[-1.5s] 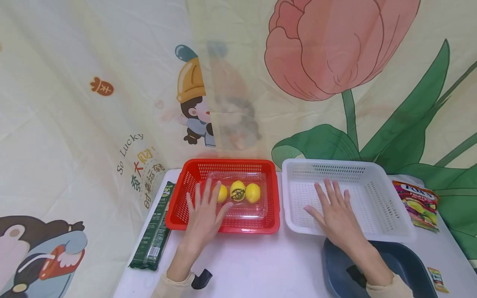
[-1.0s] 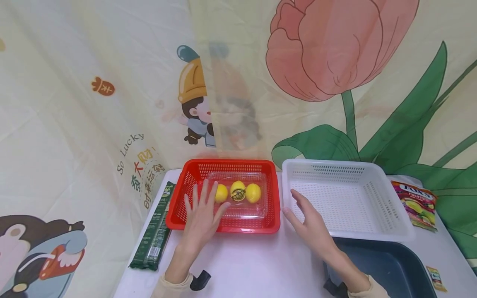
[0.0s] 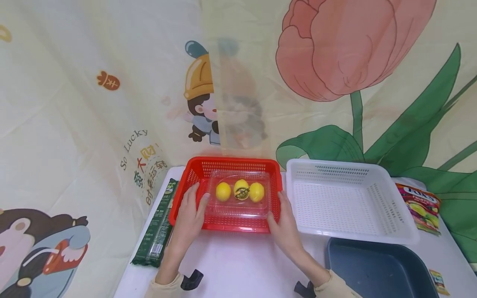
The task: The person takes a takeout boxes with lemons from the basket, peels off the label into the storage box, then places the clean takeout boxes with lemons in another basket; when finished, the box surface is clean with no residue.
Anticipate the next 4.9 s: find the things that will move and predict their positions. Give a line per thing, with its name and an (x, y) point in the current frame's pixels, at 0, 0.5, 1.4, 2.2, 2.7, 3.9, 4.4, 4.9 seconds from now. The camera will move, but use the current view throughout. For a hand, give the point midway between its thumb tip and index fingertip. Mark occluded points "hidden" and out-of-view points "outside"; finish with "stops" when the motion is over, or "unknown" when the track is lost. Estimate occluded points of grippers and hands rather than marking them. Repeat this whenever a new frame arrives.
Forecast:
clear plastic takeout box with lemons: (240, 195) (240, 195) (240, 195) (240, 193) (239, 190) (226, 203) (220, 239) (225, 267)
round black and gold sticker label: (241, 194) (241, 194) (241, 194) (242, 193) (240, 189) (228, 205) (221, 244) (224, 280)
left hand: (203, 191) (204, 188) (211, 180) (214, 185) (211, 185) (191, 194) (184, 226) (186, 252)

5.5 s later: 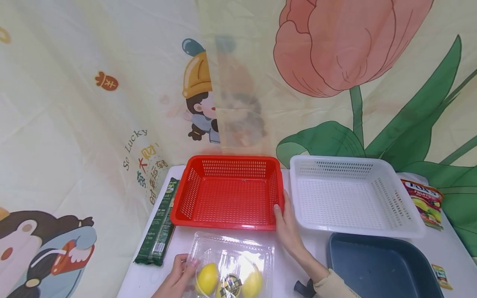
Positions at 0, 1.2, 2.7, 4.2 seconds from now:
left hand: (195, 260) (199, 256) (200, 251) (201, 251)
right hand: (279, 199) (279, 197) (226, 262) (223, 280)

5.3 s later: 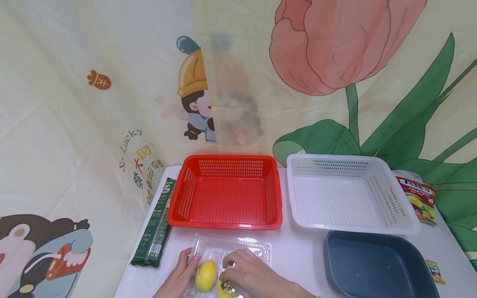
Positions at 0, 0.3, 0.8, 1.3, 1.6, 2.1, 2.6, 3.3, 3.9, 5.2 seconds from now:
round black and gold sticker label: (228, 285) (229, 283) (229, 283) (225, 278) (226, 274) (239, 264) (296, 239) (361, 256) (356, 259) (356, 258)
right hand: (220, 286) (221, 285) (223, 287) (225, 286) (228, 284) (241, 273) (297, 240) (363, 256) (359, 259) (355, 260)

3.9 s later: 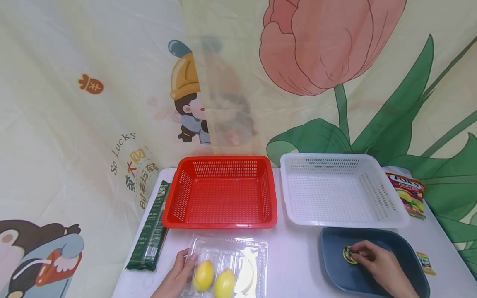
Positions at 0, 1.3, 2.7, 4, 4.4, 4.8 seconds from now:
right hand: (352, 255) (349, 256) (378, 191) (392, 184) stops

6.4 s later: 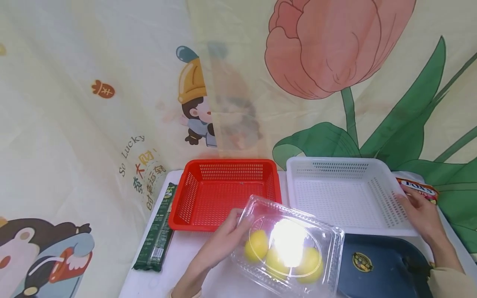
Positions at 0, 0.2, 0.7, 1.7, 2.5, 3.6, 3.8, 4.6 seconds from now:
clear plastic takeout box with lemons: (287, 248) (295, 240) (327, 209) (344, 188) (343, 191) (341, 194) stops
left hand: (252, 216) (261, 207) (285, 180) (308, 169) (307, 176) (306, 179) (306, 180) (313, 171)

